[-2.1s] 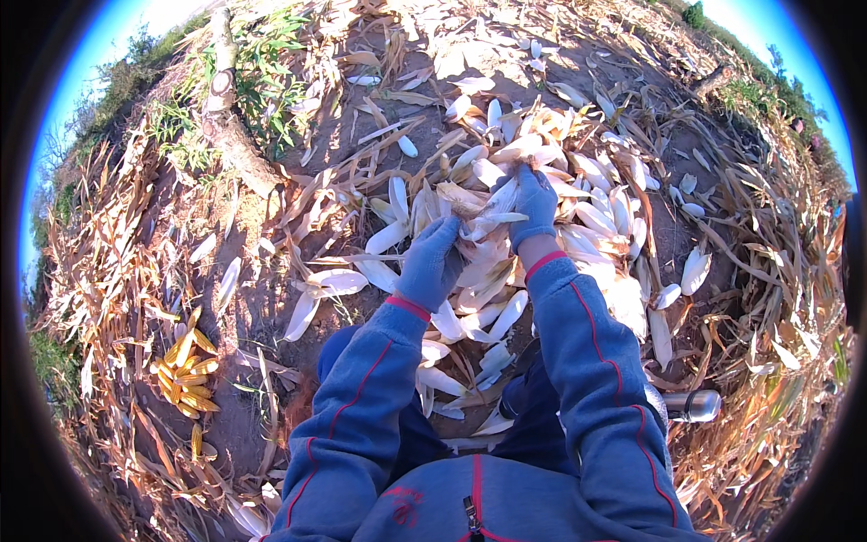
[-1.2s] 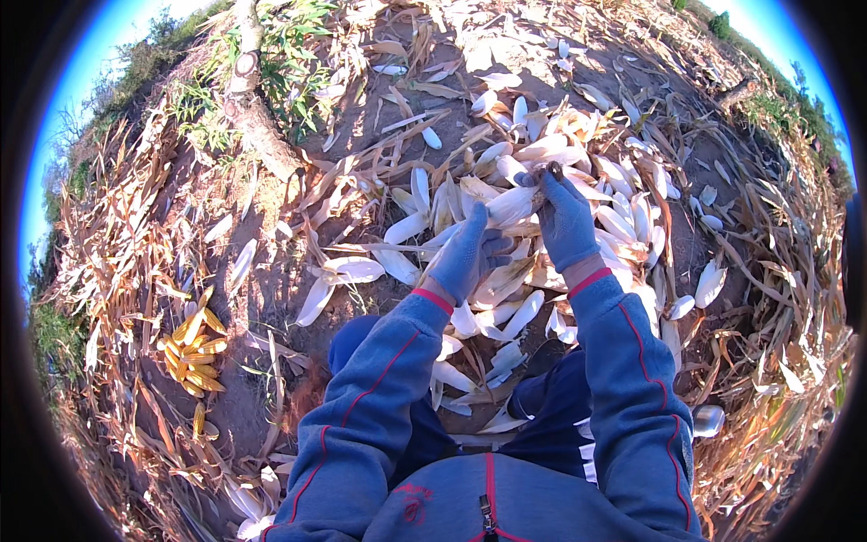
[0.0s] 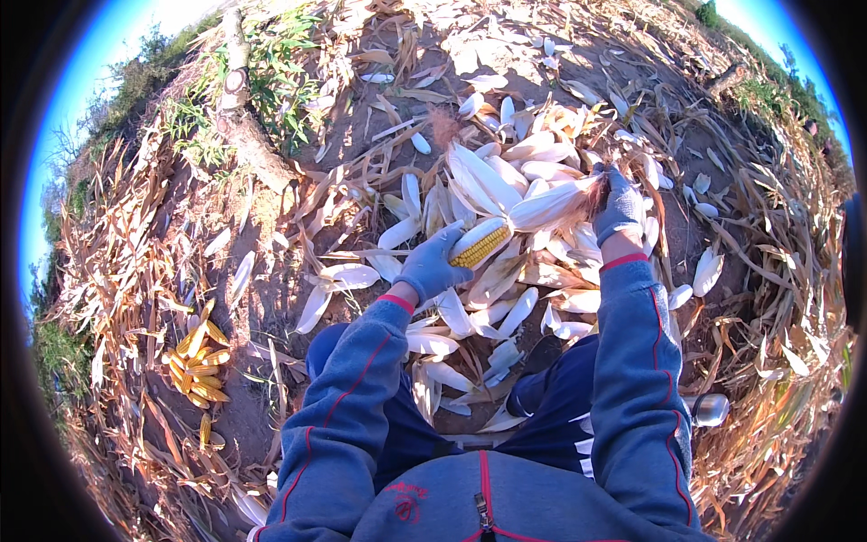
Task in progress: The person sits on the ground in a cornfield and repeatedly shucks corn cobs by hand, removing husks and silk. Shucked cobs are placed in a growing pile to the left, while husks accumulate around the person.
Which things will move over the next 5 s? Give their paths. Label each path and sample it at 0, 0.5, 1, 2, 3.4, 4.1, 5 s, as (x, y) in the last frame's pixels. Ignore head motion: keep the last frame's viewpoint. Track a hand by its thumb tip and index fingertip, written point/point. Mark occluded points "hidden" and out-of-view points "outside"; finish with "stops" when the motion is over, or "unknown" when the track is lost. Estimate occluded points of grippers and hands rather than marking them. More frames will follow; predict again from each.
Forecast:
plump yellow corn cob: (480, 245) (453, 238) (455, 259) (446, 223) (482, 233) (573, 211) (571, 193)
pale corn husk bunch: (515, 196) (485, 199) (512, 218) (414, 111) (435, 164) (520, 153) (519, 142)
reddish corn silk tuft: hidden hidden hidden hidden hidden (423, 259) (315, 406)
left hand: (471, 271)/(463, 231) (446, 259)/(437, 237) (436, 272)/(445, 250) (434, 222)/(461, 216) (468, 249)/(461, 250) (409, 237)/(403, 237) (298, 419)/(295, 419)
right hand: (612, 163)/(607, 159) (630, 158)/(628, 158) (539, 164)/(561, 142) (475, 235)/(475, 191) (475, 229)/(468, 204) (573, 193)/(565, 199) (566, 174)/(564, 181)

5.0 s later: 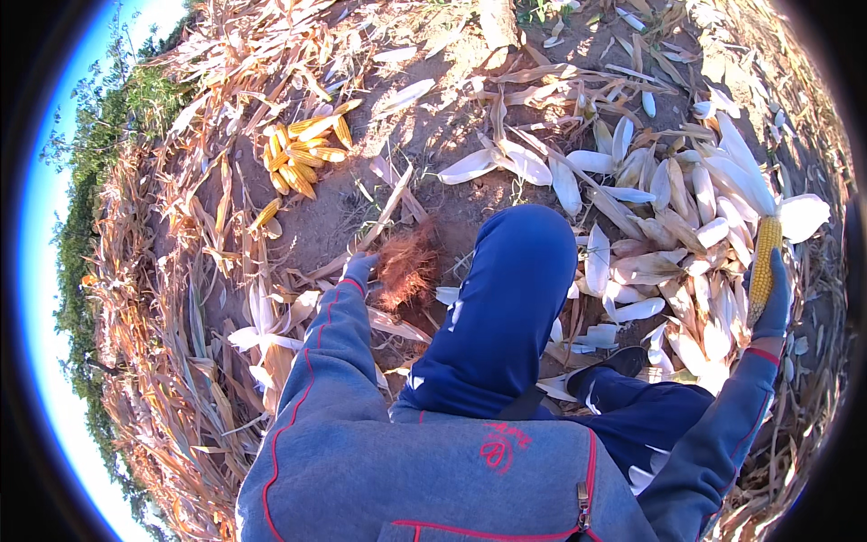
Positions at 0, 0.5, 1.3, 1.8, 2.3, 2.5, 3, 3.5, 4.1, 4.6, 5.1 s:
plump yellow corn cob: (765, 264) (760, 266) (738, 235) (669, 212) (663, 225) (670, 245) (661, 244) (690, 257) (674, 281) (660, 182) (504, 140)
pale corn husk bunch: (761, 190) (760, 186) (748, 153) (645, 109) (662, 111) (732, 183) (718, 165) (764, 199) (715, 206) (743, 389) (582, 522)
reddish corn silk tuft: (400, 253) (433, 213) hidden hidden hidden hidden hidden hidden hidden hidden hidden
left hand: (379, 257)/(373, 254) (367, 325)/(356, 326) (700, 221)/(691, 210) (675, 175)/(672, 174) (683, 176)/(677, 171) (708, 240)/(703, 223) (697, 247)/(686, 223) (693, 292)/(688, 265) (663, 272)/(685, 252) (656, 220)/(650, 190) (509, 134)/(504, 146)
right hand: (775, 249)/(766, 250) (772, 250)/(760, 250) (746, 241)/(742, 211) (671, 255)/(673, 248) (724, 242)/(713, 254) (796, 249)/(786, 247) (704, 235)/(697, 227) (740, 212)/(730, 208) (716, 243)/(704, 232) (716, 417)/(730, 411) (600, 516)/(600, 522)

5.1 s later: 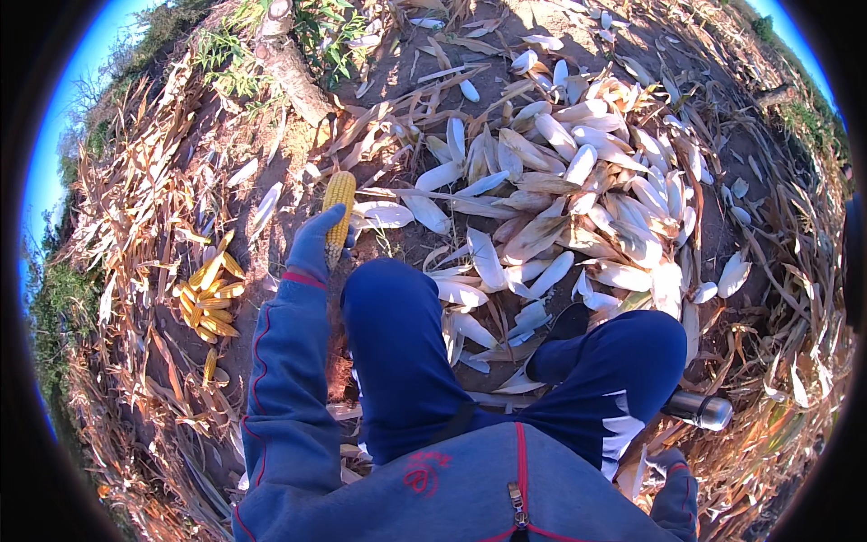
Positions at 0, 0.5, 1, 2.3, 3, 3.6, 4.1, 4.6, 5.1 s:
orange-yellow corn cob: (526, 271) (526, 271) (525, 273) (544, 163) (556, 164) (558, 167) (528, 170) (534, 196) (542, 182)
reddish-brown corn silk tuft: hidden hidden hidden hidden hidden (569, 139) (514, 160) (504, 156) (537, 129)
left hand: (335, 209)/(342, 218) (236, 185)/(247, 178) (416, 138)/(426, 134) (538, 214)/(523, 175) (548, 211)/(529, 176) (540, 200)/(527, 168) (542, 161)/(530, 156) (521, 147)/(528, 154) (544, 172)/(542, 173)
right hand: (646, 458)/(652, 461) (628, 213)/(631, 208) (537, 282)/(533, 270) (587, 163)/(588, 153) (573, 148)/(567, 146) (573, 150)/(565, 153) (561, 149)/(552, 151) (523, 178)/(526, 174) (557, 150)/(553, 155)

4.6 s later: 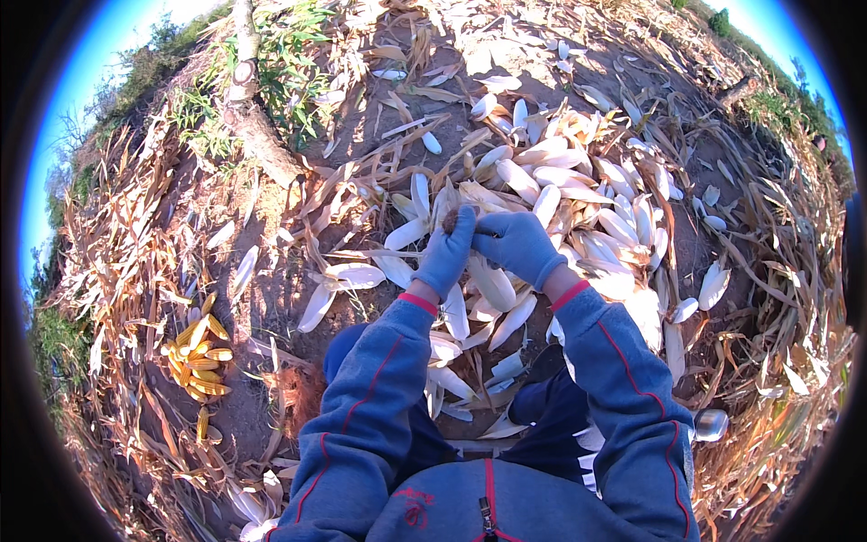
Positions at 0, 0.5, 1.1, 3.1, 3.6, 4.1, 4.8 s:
orange-yellow corn cob: (477, 264) (478, 251) (479, 252) (436, 216) (473, 229) (473, 227) (482, 243)
pale corn husk bunch: hidden hidden hidden (506, 240) (482, 224) (465, 229) (439, 237)
reddish-brown corn silk tuft: (452, 220) (481, 189) (481, 194) (384, 187) (409, 207) (452, 212) (416, 230)
left hand: (467, 209)/(478, 212) (490, 233)/(492, 231) (494, 239)/(485, 238) (385, 191)/(395, 201) (414, 197)/(427, 202) (428, 207)/(445, 200) (400, 210)/(411, 206)
right hand: (471, 240)/(476, 235) (503, 207)/(500, 213) (496, 212)/(494, 219) (578, 199)/(586, 185) (492, 255)/(491, 211) (479, 217)/(472, 207) (498, 246)/(497, 235)

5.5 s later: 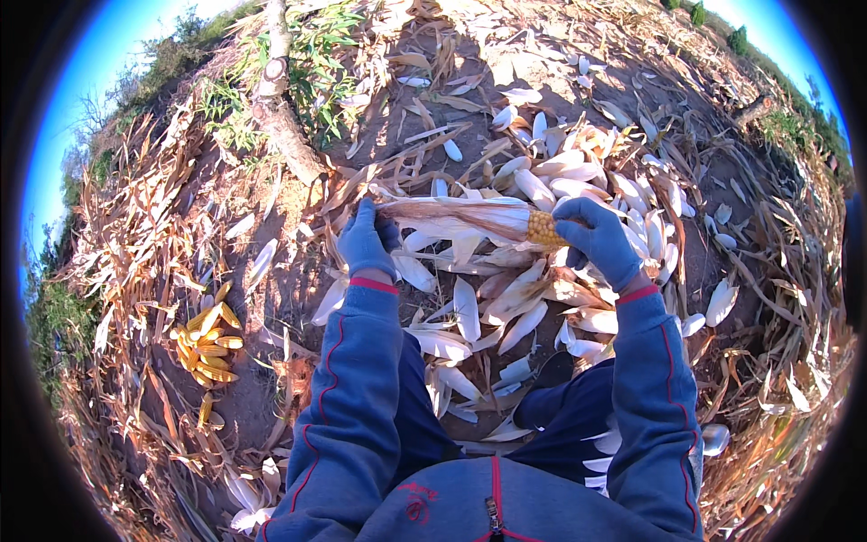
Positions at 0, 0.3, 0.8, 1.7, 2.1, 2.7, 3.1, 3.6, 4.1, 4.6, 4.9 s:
orange-yellow corn cob: (539, 226) (548, 219) (527, 222) (519, 226) (540, 215) (516, 219) (557, 208) (571, 213) (544, 217) (532, 227) (512, 230)
pale corn husk bunch: (461, 221) (479, 189) (437, 206) (433, 201) (482, 185) (451, 190) (507, 172) (510, 175) (480, 197) (462, 208) (445, 196)
reddish-brown corn silk tuft: (389, 214) (369, 199) (476, 213) (489, 221) (507, 260) (481, 257) (398, 240) (311, 350) (304, 382) stops
left hand: (371, 198)/(380, 211) (356, 195)/(367, 200) (484, 240)/(468, 227) (503, 252)/(486, 236) (498, 284)/(491, 269) (494, 240)/(488, 252) (391, 221)/(399, 227) (309, 351)/(312, 350) (309, 417)/(300, 418) (286, 479)/(286, 480) (301, 333)/(302, 322)
right hand: (560, 226)/(558, 219) (562, 219)/(562, 215) (542, 222)/(542, 217) (532, 221)/(532, 218) (553, 210)/(552, 212) (530, 218)/(531, 213) (571, 204)/(571, 204) (585, 201)/(583, 198) (556, 205)/(555, 200) (542, 215)/(541, 213) (531, 216)/(525, 216)

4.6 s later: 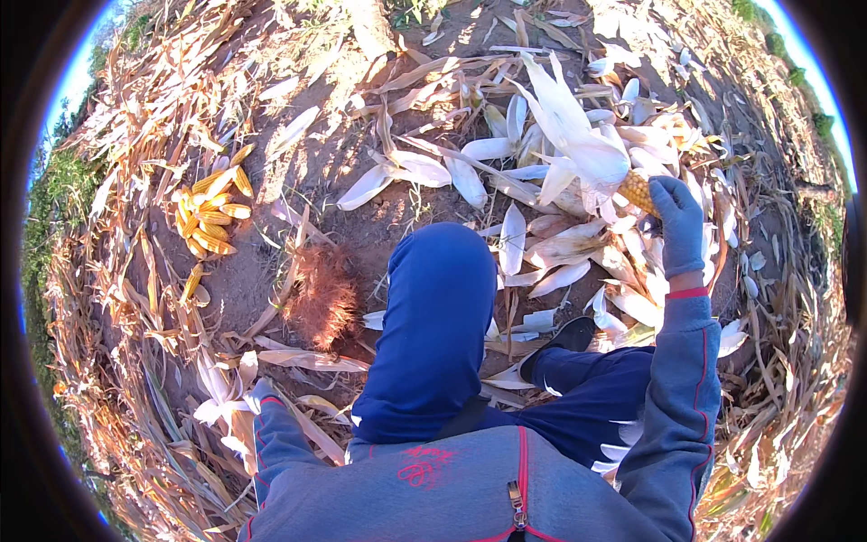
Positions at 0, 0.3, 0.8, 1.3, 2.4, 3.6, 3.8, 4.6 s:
orange-yellow corn cob: (639, 192) (625, 186) (619, 198) (629, 159) (606, 221) (498, 138) (360, 123) hidden
pale corn husk bunch: (576, 138) (570, 119) (554, 132) (593, 94) (659, 160) hidden hidden hidden
left hand: (262, 369)/(261, 370) (344, 215)/(345, 201) (539, 116)/(531, 116) (564, 123)/(559, 148) (591, 237)/(608, 203) (505, 109)/(508, 122) (337, 91)/(347, 99) (516, 103)/(528, 106)
right hand: (656, 187)/(652, 184) (652, 184)/(640, 179) (650, 204)/(642, 199) (653, 190)/(649, 184) (653, 182)/(632, 181) (649, 422)/(648, 420) (681, 364)/(681, 360) (564, 291)/(557, 282)

